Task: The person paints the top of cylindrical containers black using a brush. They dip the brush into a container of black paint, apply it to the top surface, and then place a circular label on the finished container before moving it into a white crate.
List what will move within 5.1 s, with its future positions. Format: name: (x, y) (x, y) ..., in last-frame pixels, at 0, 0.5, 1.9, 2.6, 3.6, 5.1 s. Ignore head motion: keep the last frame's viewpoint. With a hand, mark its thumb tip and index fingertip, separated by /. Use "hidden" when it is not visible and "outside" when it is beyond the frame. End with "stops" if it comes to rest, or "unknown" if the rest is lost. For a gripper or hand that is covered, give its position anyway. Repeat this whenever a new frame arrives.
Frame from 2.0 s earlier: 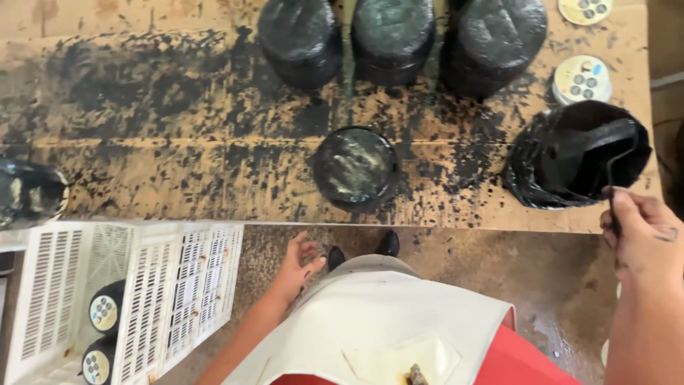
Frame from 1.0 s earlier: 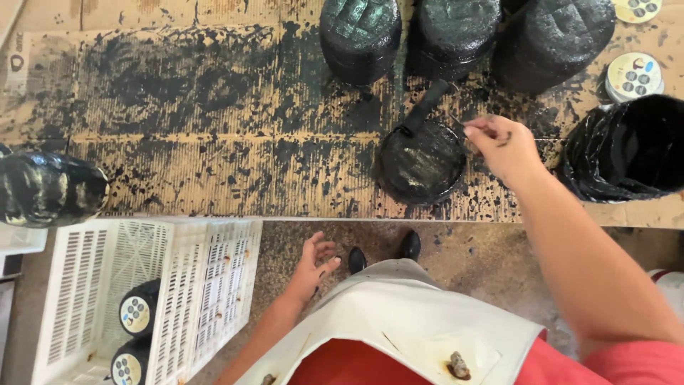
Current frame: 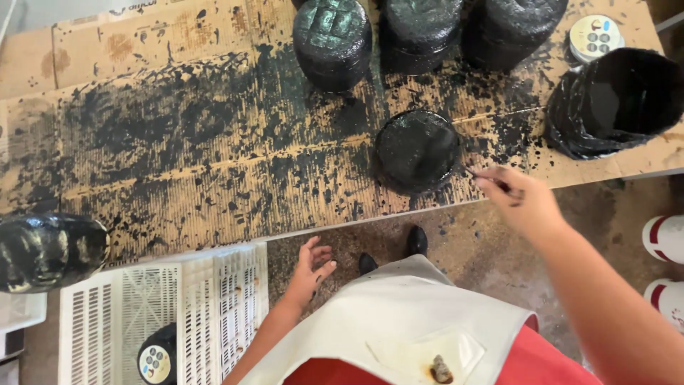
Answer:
small black paint roller: (438, 167) (407, 191) (484, 94) (484, 133) (470, 110) (461, 114)
left hand: (333, 262)/(318, 238) (328, 267)/(312, 240) (367, 251)/(344, 234) (379, 276)/(355, 262) (383, 276)/(357, 261) (388, 261)/(359, 254)
right hand: (482, 187)/(479, 180) (458, 212)/(464, 214) (516, 127)/(517, 131) (524, 152)/(528, 154) (520, 129)/(509, 132) (502, 133)/(491, 135)

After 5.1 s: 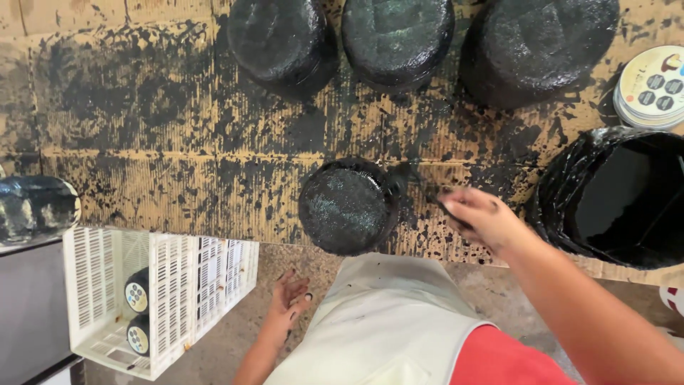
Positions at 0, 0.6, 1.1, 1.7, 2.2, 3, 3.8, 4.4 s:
small black paint roller: (404, 176) (408, 234) (612, 240) (580, 236) stops
round printed label: (655, 82) (655, 82) (655, 82) (655, 82) (655, 82) outside outside (334, 236)
left hand: (307, 296)/(292, 272) (316, 283)/(305, 256) (325, 271)/(320, 244) (317, 272)/(311, 248) (329, 268)/(320, 249) (328, 297)/(307, 275) (312, 298)/(299, 284) (310, 288)/(301, 268)
right hand: (448, 209)/(440, 203) (456, 262)/(446, 257) (571, 285)/(586, 278) (678, 268)/outside outside outside outside (323, 206)/(325, 196)

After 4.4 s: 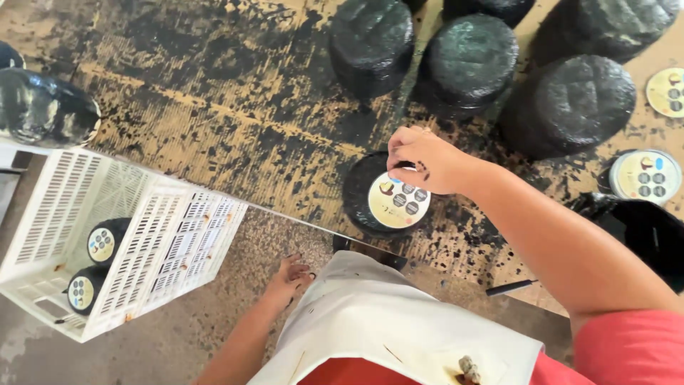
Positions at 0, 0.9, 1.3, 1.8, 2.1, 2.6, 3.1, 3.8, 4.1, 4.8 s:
black-coated cylinder (cheese): (383, 194) (383, 194) (383, 194) (389, 197) (336, 184) (103, 197) (91, 182) (132, 185) (152, 192) (134, 190)
round printed label: (399, 199) (378, 186) (380, 184) (391, 195) (333, 185) (94, 203) (83, 184) (129, 187) (150, 195) (136, 194)
left hand: (305, 276)/(299, 255) (299, 243)/(293, 224) (288, 223)/(298, 220) (343, 149)/(362, 166) (282, 142)/(322, 149) (32, 203)/(69, 194) (52, 173)/(81, 173) (104, 175)/(135, 179) (129, 178)/(150, 182) (105, 177)/(128, 180)
right hand: (391, 174)/(393, 167) (376, 209)/(384, 195) (440, 169)/(440, 150) (424, 189)/(411, 191) unknown

